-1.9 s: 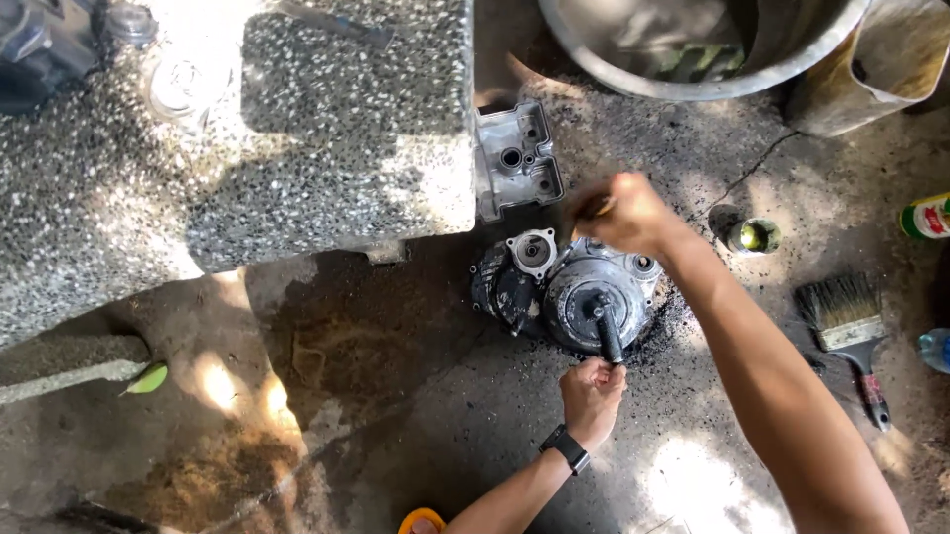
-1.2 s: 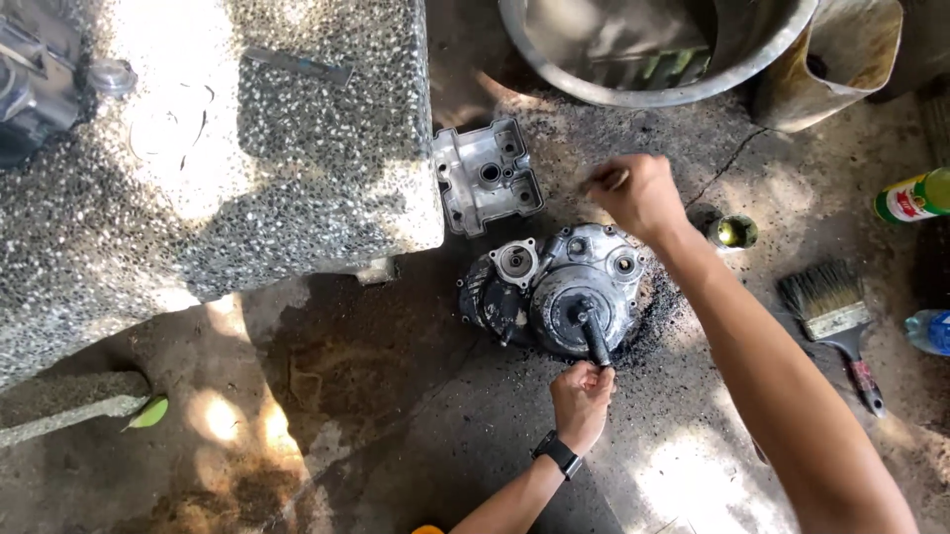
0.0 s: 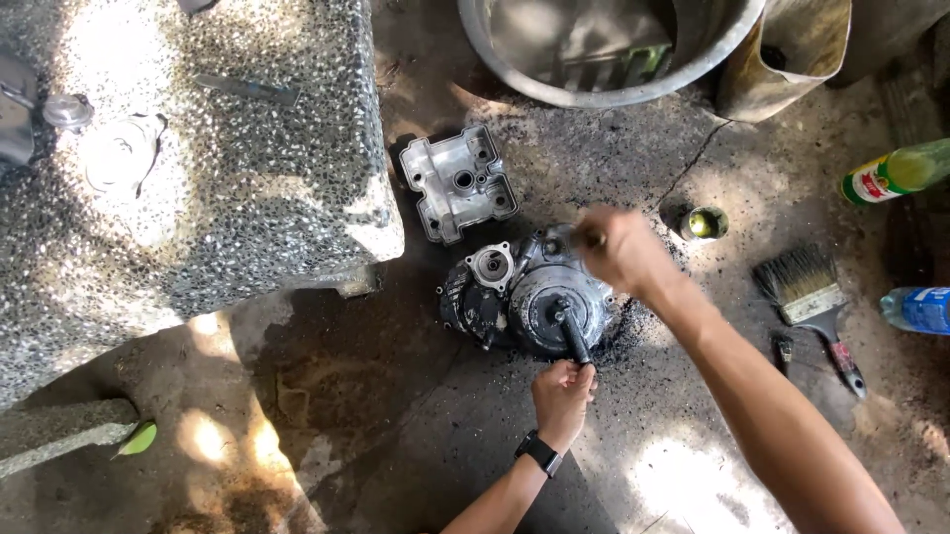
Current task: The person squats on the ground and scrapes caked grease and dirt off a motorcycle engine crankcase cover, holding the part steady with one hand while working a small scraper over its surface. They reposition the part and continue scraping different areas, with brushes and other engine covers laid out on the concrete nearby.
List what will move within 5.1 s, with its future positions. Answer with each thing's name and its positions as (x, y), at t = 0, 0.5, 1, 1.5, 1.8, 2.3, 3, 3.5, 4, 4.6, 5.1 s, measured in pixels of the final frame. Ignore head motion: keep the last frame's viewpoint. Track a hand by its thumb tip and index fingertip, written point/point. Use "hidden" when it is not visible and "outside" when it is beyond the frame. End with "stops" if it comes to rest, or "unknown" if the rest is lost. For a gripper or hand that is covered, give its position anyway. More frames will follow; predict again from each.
small orange-handled paintbrush: (583, 237) (568, 216) (581, 242) (602, 220) (713, 281) (669, 412) (671, 425) stops
left hand: (592, 365)/(591, 375) (594, 363)/(592, 374) (597, 363)/(595, 376) (595, 365)/(594, 375) (581, 368)/(580, 376) (578, 391)/(579, 393) (498, 357)/(495, 368) (528, 334)/(523, 340) (541, 322)/(527, 321) (515, 316)/(502, 314) (415, 256)/(411, 261)
right hand: (590, 240)/(574, 233) (569, 224)/(557, 216) (571, 239)/(565, 227) (597, 227)/(596, 216) (700, 282)/(708, 266) (657, 421)/(672, 410) (749, 434)/(750, 426) (834, 501)/(818, 493) (933, 361)/(912, 357) (698, 456)/(694, 450) (664, 444)/(662, 439)

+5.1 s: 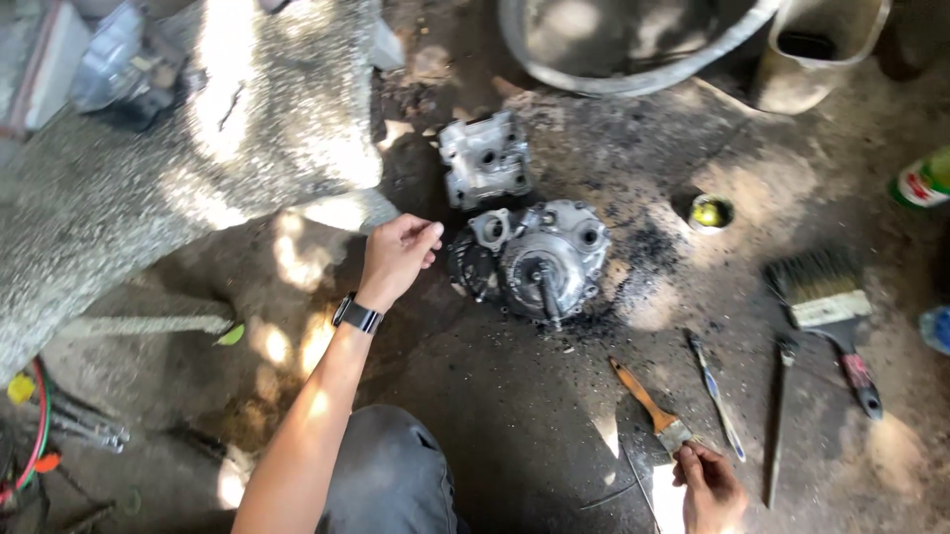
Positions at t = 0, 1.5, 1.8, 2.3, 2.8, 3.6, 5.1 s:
motorcycle crankcase cover: (531, 263) (531, 263) (531, 263) (531, 263) (556, 265) (554, 263) (555, 214)
left hand: (437, 227)/(436, 232) (471, 345)/(474, 351) (473, 344)/(475, 350) (477, 344)/(479, 349) (572, 338)/(577, 331) (587, 341)/(581, 338) (528, 207)/(548, 199)
right hand: (688, 451)/(688, 447) (663, 454)/(660, 447) (659, 454)/(655, 447) (657, 458)/(653, 450) (646, 451)/(640, 445) (628, 451)/(626, 443) (551, 266)/(568, 269)

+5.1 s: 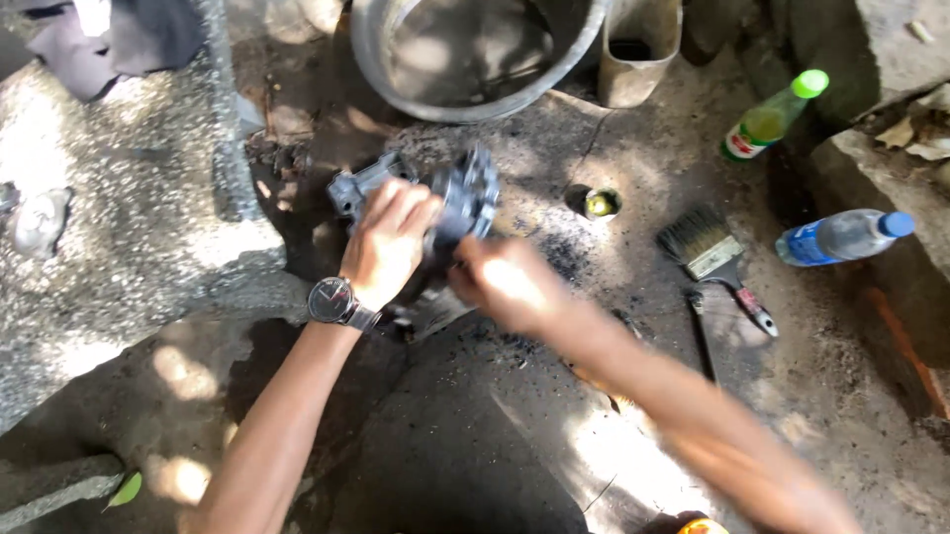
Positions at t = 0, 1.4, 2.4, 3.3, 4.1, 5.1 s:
motorcycle crankcase cover: (445, 223) (471, 230) (471, 236) (482, 232) stops
long flat metal scraper: (704, 338) (704, 338) (704, 338) (577, 276) (572, 263) (562, 272)
dirty toothbrush: hidden (640, 339) (666, 349) stops
left hand: (418, 222)/(435, 209) (422, 220)/(425, 221) (421, 230)/(426, 226) (429, 230)/(434, 223) (432, 237)/(439, 217) (432, 229)/(436, 219)
right hand: (457, 272)/(473, 269) (664, 350)/(669, 341) (691, 358)/(712, 363) (541, 258)/(530, 240) (542, 250)/(532, 233) (551, 269)/(534, 245)

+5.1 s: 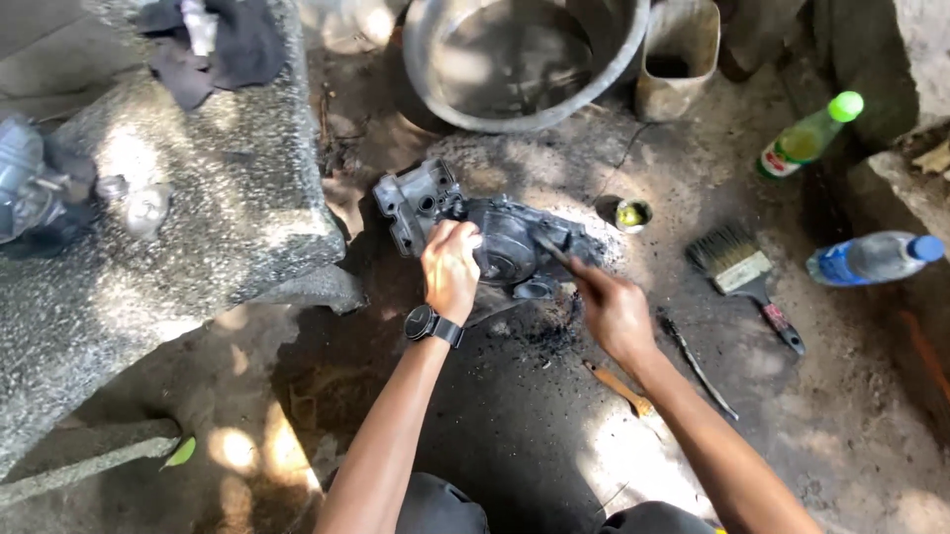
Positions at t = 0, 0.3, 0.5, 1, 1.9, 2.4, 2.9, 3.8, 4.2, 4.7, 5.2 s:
motorcycle crankcase cover: (520, 248) (515, 246) (514, 248) (512, 246) (514, 248) (512, 245) (512, 242) (500, 239) (503, 239) (505, 240) (510, 242)
long flat metal scraper: (591, 285) (606, 301) (603, 307) (564, 301) (582, 311) (571, 317) (572, 340) (536, 335) (555, 346) (546, 335) (562, 331)
left hand: (469, 239)/(474, 230) (474, 231)/(476, 230) (477, 229)/(477, 229) (473, 228)/(476, 221) (464, 227)/(467, 231) (461, 223)/(463, 224) (466, 213)/(464, 219) (463, 205)/(454, 207) stops
right hand: (579, 283)/(564, 260) (592, 297)/(587, 278) (584, 300)/(582, 286) (554, 288)/(548, 278) (569, 300)/(564, 286) (556, 307)/(557, 285) (557, 329)/(556, 322) (542, 336)/(520, 300) (559, 349)/(539, 318) (532, 308)/(528, 302) (531, 305)/(527, 295)

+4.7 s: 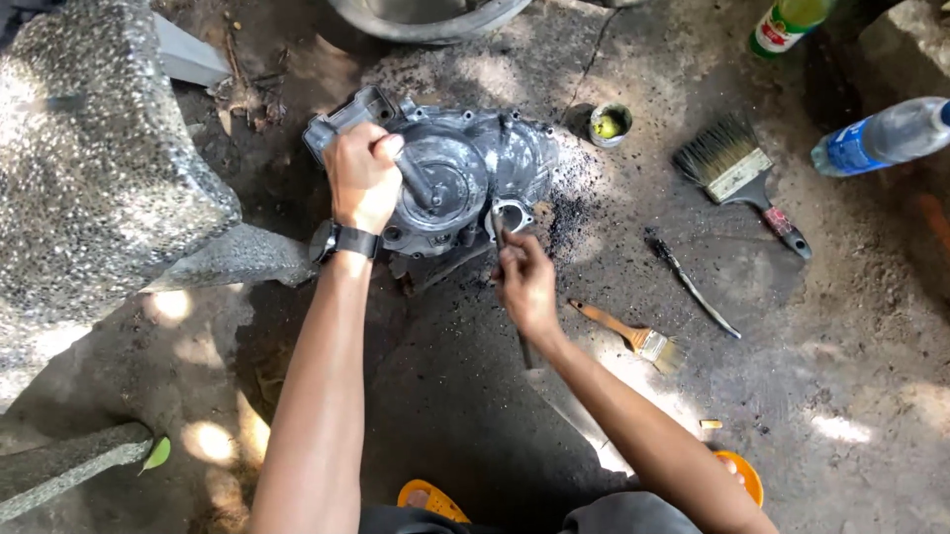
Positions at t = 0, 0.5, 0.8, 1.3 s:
long flat metal scraper: (511, 288) (507, 286) (504, 291) (505, 311)
right hand: (506, 250)/(502, 244) (504, 248)/(500, 236) (501, 258)/(495, 247) (501, 285)/(496, 281)

